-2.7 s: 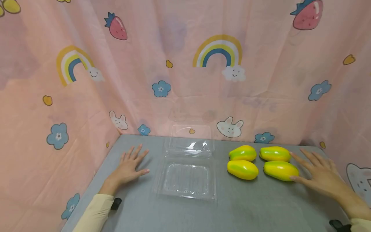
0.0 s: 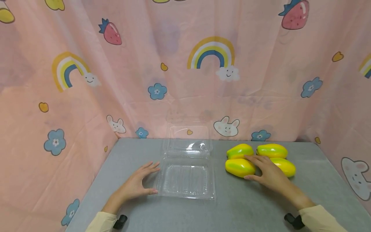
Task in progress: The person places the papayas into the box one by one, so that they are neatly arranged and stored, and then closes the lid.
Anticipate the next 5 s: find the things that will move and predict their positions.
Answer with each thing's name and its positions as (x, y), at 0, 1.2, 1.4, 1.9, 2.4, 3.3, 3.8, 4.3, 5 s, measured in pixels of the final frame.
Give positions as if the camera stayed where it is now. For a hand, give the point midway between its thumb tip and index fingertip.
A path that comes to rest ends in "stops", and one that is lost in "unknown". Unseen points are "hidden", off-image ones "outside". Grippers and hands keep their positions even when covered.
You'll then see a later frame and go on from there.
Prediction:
yellow-green papaya: (240, 168) (240, 168) (240, 168) (239, 168) (240, 167) (234, 161) (228, 157) (220, 157) (210, 157)
right hand: (248, 165) (247, 166) (247, 166) (246, 166) (246, 165) (242, 159) (235, 156) (227, 155) (217, 156)

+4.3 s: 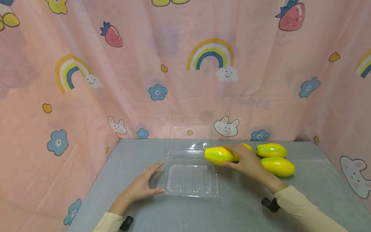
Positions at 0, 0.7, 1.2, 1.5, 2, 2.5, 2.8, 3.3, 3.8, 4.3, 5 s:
yellow-green papaya: (220, 156) (210, 156) (202, 157) (199, 158) (193, 156) (188, 153) (184, 153) (179, 154) (176, 157) (176, 161) (175, 163)
right hand: (227, 155) (217, 155) (210, 156) (206, 156) (201, 154) (196, 151) (192, 151) (187, 151) (184, 155) (184, 158) (184, 161)

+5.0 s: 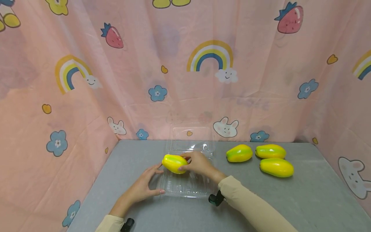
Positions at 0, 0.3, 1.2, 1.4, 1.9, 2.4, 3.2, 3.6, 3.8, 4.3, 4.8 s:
right hand: (183, 162) (184, 163) (185, 164) (185, 164) (186, 164) (190, 163) (203, 158) (216, 155) (222, 153) (236, 149) (243, 147)

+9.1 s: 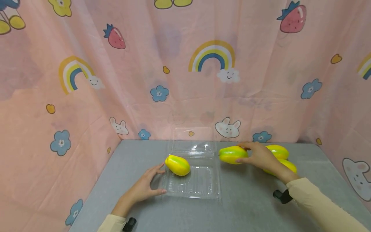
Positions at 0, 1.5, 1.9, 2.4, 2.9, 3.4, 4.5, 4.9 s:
yellow-green papaya: (234, 155) (212, 156) (207, 157) (203, 158) (202, 159) (200, 160) (200, 163) (200, 165)
right hand: (240, 152) (220, 154) (216, 155) (211, 156) (209, 158) (209, 160) (206, 162) (206, 163)

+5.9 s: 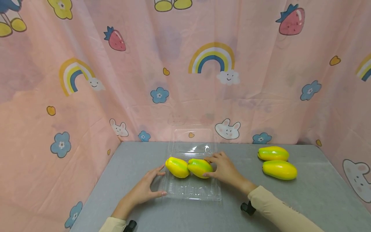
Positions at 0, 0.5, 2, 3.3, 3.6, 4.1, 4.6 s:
right hand: (208, 167) (207, 167) (208, 167) (210, 165) (213, 164) (224, 162) (241, 162)

